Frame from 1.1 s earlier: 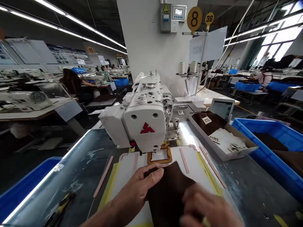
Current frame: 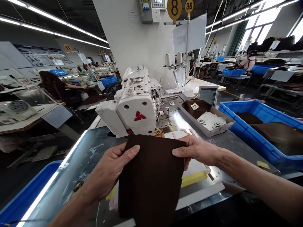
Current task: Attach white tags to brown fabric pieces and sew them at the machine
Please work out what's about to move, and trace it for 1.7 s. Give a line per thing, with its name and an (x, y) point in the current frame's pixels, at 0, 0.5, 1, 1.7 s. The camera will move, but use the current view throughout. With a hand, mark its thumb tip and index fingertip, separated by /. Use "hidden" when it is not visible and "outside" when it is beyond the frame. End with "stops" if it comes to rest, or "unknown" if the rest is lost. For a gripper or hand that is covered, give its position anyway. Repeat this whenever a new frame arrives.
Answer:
dark brown fabric piece: (151, 180) (160, 179) (156, 161) (155, 157)
left hand: (139, 148)/(144, 147) (144, 167)/(136, 180) (142, 153)/(131, 161) (134, 144)/(131, 154)
right hand: (173, 154)/(172, 159) (174, 158)/(180, 163) (172, 145)/(175, 147) (168, 131)/(169, 133)

